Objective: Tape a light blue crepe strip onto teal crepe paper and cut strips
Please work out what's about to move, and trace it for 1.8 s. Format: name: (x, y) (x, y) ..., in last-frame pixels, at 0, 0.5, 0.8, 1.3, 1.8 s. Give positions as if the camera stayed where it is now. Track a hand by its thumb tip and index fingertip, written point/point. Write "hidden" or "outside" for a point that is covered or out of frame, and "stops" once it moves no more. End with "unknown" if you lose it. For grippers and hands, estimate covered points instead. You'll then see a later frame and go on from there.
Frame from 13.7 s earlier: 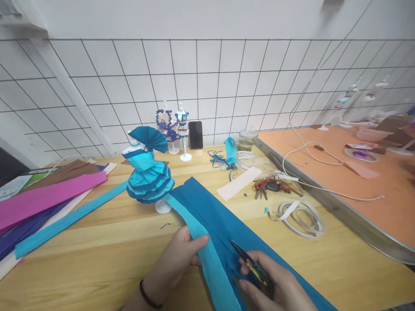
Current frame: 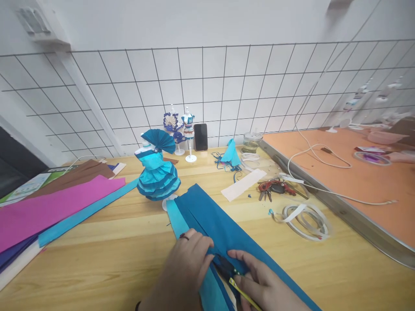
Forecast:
yellow and black scissors: (230, 276) (234, 280) (235, 280) (236, 280) (241, 287)
left hand: (208, 254)/(213, 254) (214, 266)/(225, 269) (214, 263)/(228, 257) (215, 260)/(229, 250) (214, 258)/(227, 245)
right hand: (231, 272)/(227, 257) (233, 274)/(225, 258) (235, 273)/(225, 258) (238, 274)/(226, 257) (240, 278)/(230, 263)

